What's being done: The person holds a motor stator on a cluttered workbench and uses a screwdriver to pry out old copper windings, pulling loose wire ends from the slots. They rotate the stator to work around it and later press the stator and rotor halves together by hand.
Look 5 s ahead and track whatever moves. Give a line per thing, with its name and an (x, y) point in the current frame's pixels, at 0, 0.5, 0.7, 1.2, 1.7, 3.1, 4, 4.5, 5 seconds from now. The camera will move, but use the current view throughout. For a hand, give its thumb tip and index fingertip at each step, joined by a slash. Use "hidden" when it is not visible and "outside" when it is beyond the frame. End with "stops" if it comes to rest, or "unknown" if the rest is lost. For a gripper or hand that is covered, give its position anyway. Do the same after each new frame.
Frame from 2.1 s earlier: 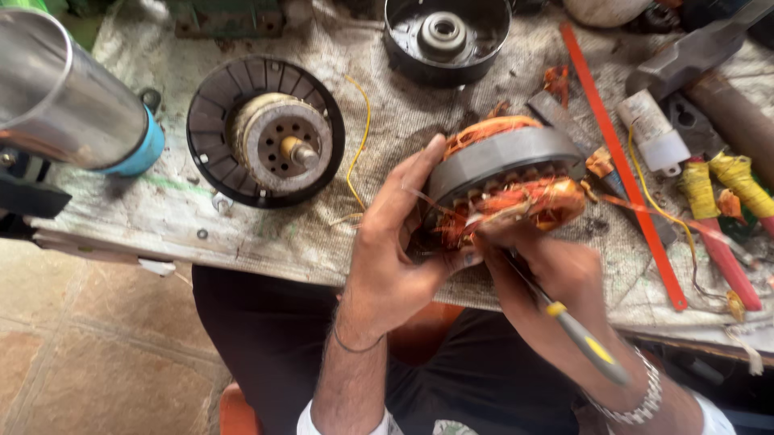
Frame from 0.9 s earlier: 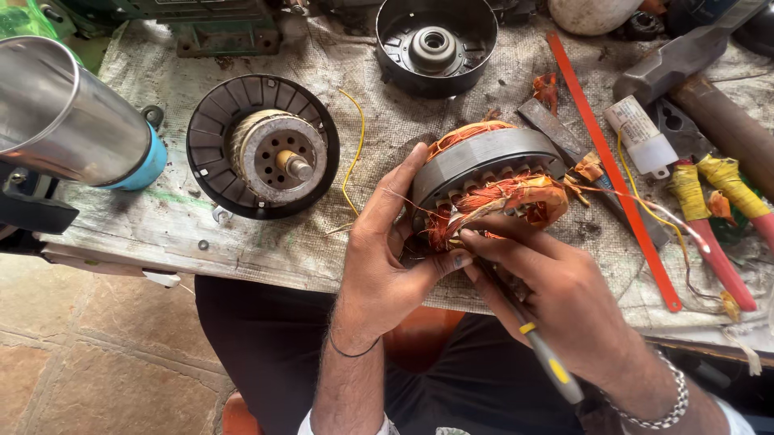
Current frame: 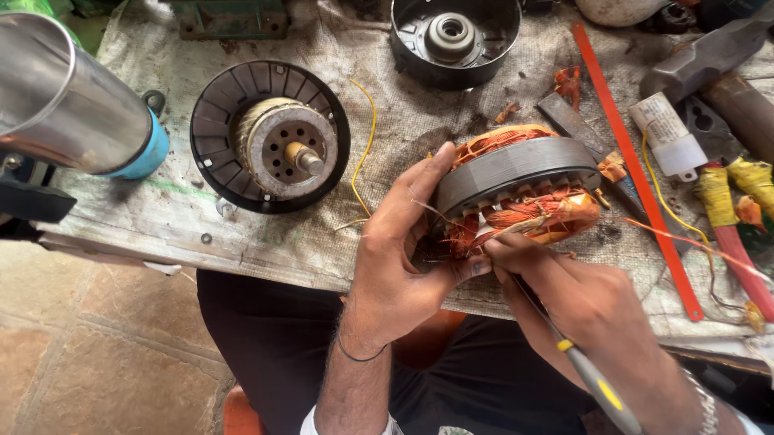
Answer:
screwdriver-like tool with grey and yellow handle: (565, 346) (550, 338) (537, 329) (550, 329) (550, 333) (560, 352) (563, 347) (564, 340) (551, 326)
right hand: (504, 276)/(499, 245) (497, 275)/(488, 240) (493, 276)/(486, 246) (498, 275)/(491, 240) (492, 272)/(489, 246) (497, 281)/(487, 240) (498, 276)/(486, 237) (500, 274)/(492, 236) (491, 271)/(490, 244)

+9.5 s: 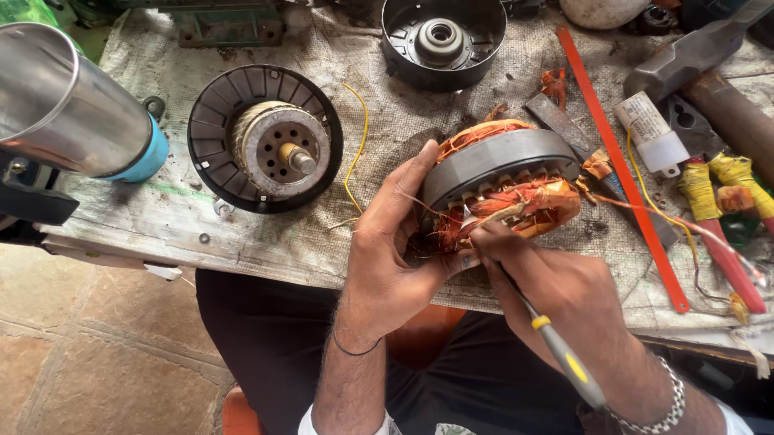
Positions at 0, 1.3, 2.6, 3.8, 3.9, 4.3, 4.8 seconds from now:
screwdriver-like tool with grey and yellow handle: (541, 321) (546, 323) (544, 316) (544, 310) (551, 314) (548, 309) (559, 317)

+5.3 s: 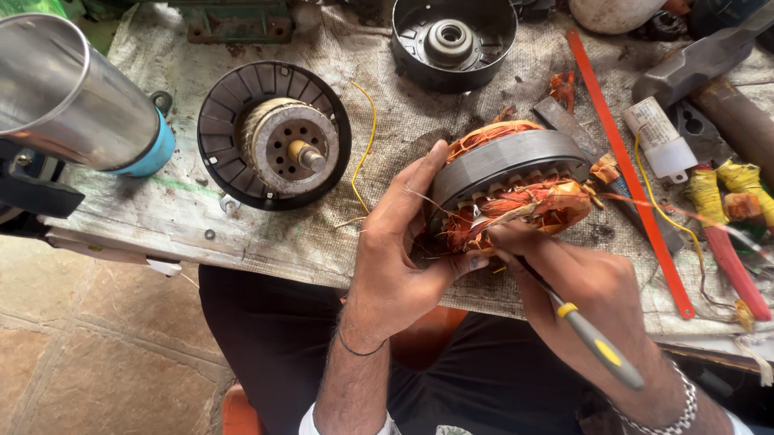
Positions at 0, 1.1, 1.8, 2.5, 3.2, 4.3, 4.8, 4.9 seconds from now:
screwdriver-like tool with grey and yellow handle: (566, 309) (562, 329) (566, 330) (560, 312) (568, 314) (571, 310) (565, 335) (564, 341)

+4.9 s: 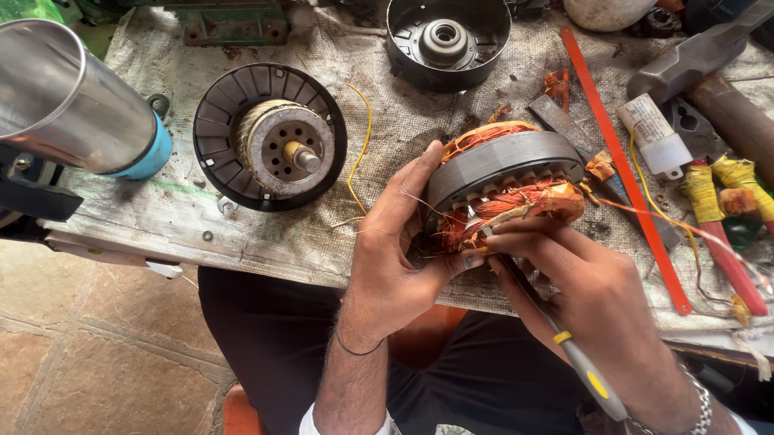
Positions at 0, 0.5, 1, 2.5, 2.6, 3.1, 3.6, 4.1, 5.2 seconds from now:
motor stator with copper windings: (503, 182) (509, 183) (515, 188) (486, 170) (489, 175) (492, 175) (490, 174) (490, 173) (483, 170)
screwdriver-like tool with grey and yellow handle: (562, 337) (575, 353) (594, 325) (522, 320) (526, 328) (526, 328) (514, 326) (516, 323) (498, 298)
left hand: (481, 260)/(439, 146) (489, 260)/(444, 144) (493, 262)/(452, 155) (458, 234)/(425, 145) (461, 234)/(431, 152) (453, 236)/(430, 154) (459, 235)/(429, 152) (461, 234)/(427, 151) (459, 233)/(422, 145)
right hand: (504, 273)/(499, 243) (506, 275)/(515, 255) (506, 260)/(512, 243) (478, 266)/(473, 229) (482, 266)/(475, 229) (483, 264)/(474, 233) (481, 265)/(472, 226) (482, 264)/(472, 228) (468, 254)/(464, 224)

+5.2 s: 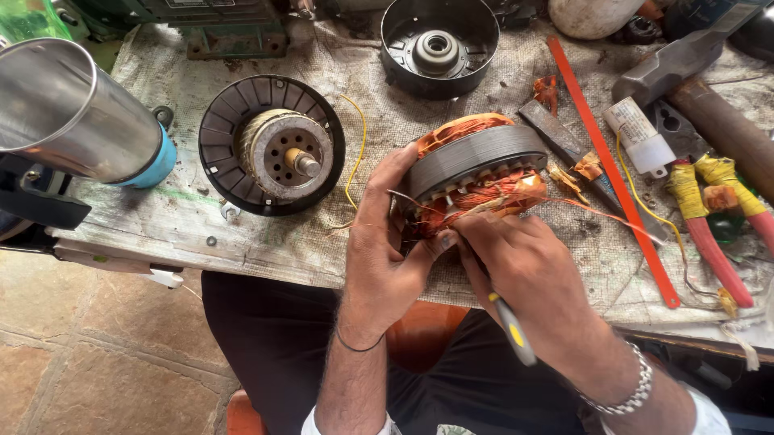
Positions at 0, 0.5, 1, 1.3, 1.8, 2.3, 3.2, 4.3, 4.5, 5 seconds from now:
motor stator with copper windings: (476, 173) (476, 174) (476, 170) (468, 166) (466, 167) (466, 171) (454, 171) (448, 171) (448, 173) (455, 171)
screwdriver-like tool with grey and yellow handle: (495, 297) (493, 295) (519, 315) (690, 333) (595, 254) (703, 231) outside (678, 126) (673, 136) (675, 148)
left hand: (455, 235)/(416, 150) (459, 235)/(419, 148) (459, 229)/(415, 142) (453, 229)/(402, 142) (454, 228)/(399, 145) (453, 228)/(402, 147) (441, 229)/(389, 145) stops
right hand: (464, 255)/(460, 226) (469, 256)/(466, 230) (474, 255)/(470, 227) (574, 227)/(578, 211) (584, 207)/(593, 183) (636, 182)/(643, 169) (655, 208)/(664, 195) (663, 187)/(622, 202) (671, 181)/(639, 205) (641, 203)/(613, 179)

